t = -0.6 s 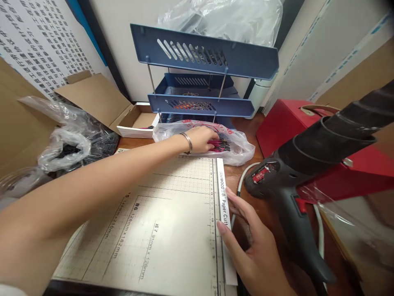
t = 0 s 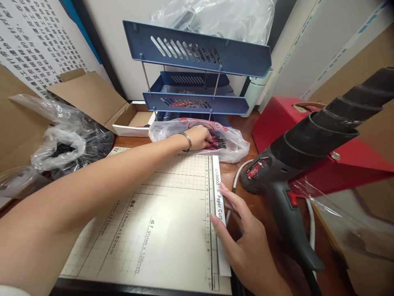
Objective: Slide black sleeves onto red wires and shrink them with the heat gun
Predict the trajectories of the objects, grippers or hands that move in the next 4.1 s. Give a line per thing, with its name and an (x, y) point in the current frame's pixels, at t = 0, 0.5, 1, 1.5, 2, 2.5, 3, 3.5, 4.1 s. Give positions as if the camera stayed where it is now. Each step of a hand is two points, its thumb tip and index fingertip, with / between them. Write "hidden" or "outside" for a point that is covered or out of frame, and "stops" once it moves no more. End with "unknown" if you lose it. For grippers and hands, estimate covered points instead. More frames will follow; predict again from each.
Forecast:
bunch of red wires with black sleeves: hidden hidden hidden hidden (210, 137) (214, 140) (208, 143) (189, 192) (182, 202)
left hand: (209, 145)/(211, 148) (210, 143)/(213, 144) (211, 147)/(211, 147) (209, 142)/(211, 142) (209, 136)/(209, 138) (211, 141)/(212, 142) (199, 141)/(201, 143) (183, 186)/(183, 187) (192, 193)/(192, 187)
right hand: (214, 217)/(220, 189) (214, 217)/(219, 188) (213, 219)/(217, 191) (214, 216)/(218, 190) (215, 213)/(217, 191) (216, 212)/(216, 192) (215, 213)/(217, 192) (216, 209)/(218, 181) (205, 211)/(204, 203)

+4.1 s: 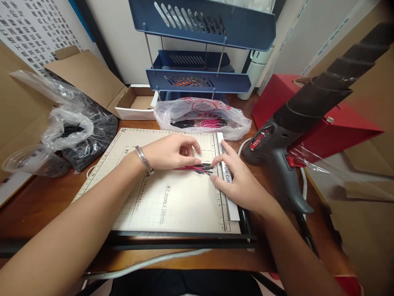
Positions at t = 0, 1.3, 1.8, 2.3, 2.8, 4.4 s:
left hand: (201, 162)/(200, 158) (196, 151)/(193, 155) (214, 119)/(213, 118) (193, 163)/(193, 164) (196, 154)/(193, 159) (214, 205)/(205, 173)
right hand: (214, 177)/(212, 171) (220, 174)/(214, 152) (219, 176)/(213, 152) (211, 174)/(211, 174) (221, 169)/(220, 144) (216, 171)/(213, 151)

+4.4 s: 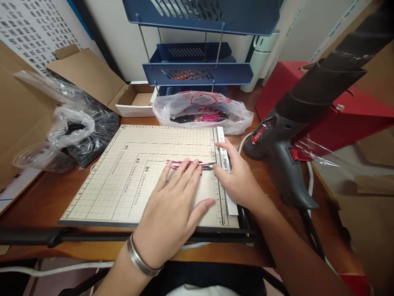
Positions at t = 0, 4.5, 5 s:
right hand: (215, 166)/(213, 145) (215, 165)/(212, 165) (215, 165)/(212, 165)

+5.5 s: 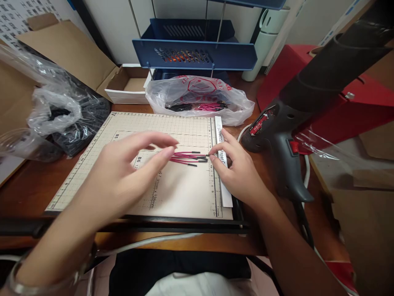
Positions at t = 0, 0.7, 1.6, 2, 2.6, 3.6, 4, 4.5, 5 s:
single red wire with black sleeve: hidden (191, 153) (199, 147) (200, 146) (201, 148) (200, 149) stops
right hand: (213, 158)/(210, 158) (212, 157)/(208, 159) (214, 148)/(210, 151) (214, 150)/(210, 151) (213, 150)/(209, 153) stops

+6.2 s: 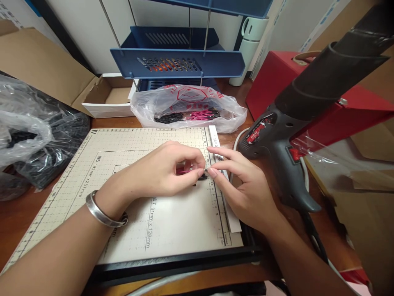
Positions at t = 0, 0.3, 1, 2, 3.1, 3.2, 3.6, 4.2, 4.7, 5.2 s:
single red wire with black sleeve: (198, 169) (199, 169) (194, 168) (200, 164) (195, 171) (195, 171) (196, 167) (207, 162) (208, 165) (207, 167)
left hand: (202, 172)/(199, 179) (200, 173)/(199, 180) (191, 141)/(194, 147) (206, 165)/(205, 171) (189, 170)/(189, 175) (187, 171)/(189, 176) (191, 167)/(191, 174) (203, 163)/(206, 167) (206, 167)/(210, 172) (203, 169)/(212, 176)
right hand: (211, 170)/(205, 174) (211, 170)/(205, 175) (213, 169)/(210, 174) (215, 167)/(210, 168) (210, 174)/(205, 175) (211, 172)/(207, 174) (205, 175)/(202, 169) (218, 166)/(209, 166) (216, 167)/(209, 170) (217, 168)/(212, 174)

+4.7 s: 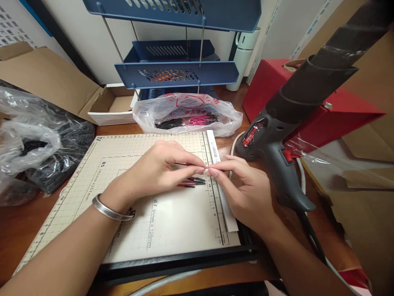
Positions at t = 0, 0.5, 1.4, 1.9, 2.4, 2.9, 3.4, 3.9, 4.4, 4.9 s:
single red wire with black sleeve: (205, 168) (204, 169) (203, 163) (199, 167) (202, 168) (195, 167) (200, 166) stops
left hand: (203, 169)/(207, 174) (200, 172)/(209, 178) (194, 163)/(200, 170) (184, 163)/(184, 167) (187, 169)/(188, 175) (193, 168)/(192, 173) (201, 165)/(205, 170) (200, 163)/(203, 171) (198, 169)/(202, 175) (199, 167)/(200, 172)
right hand: (213, 169)/(206, 173) (213, 170)/(209, 176) (218, 165)/(214, 169) (216, 167)/(213, 170) (213, 173)/(212, 170) (207, 172)/(201, 168) (212, 168)/(207, 166) (211, 168)/(207, 169) (209, 171)/(208, 176) (211, 169)/(208, 174)

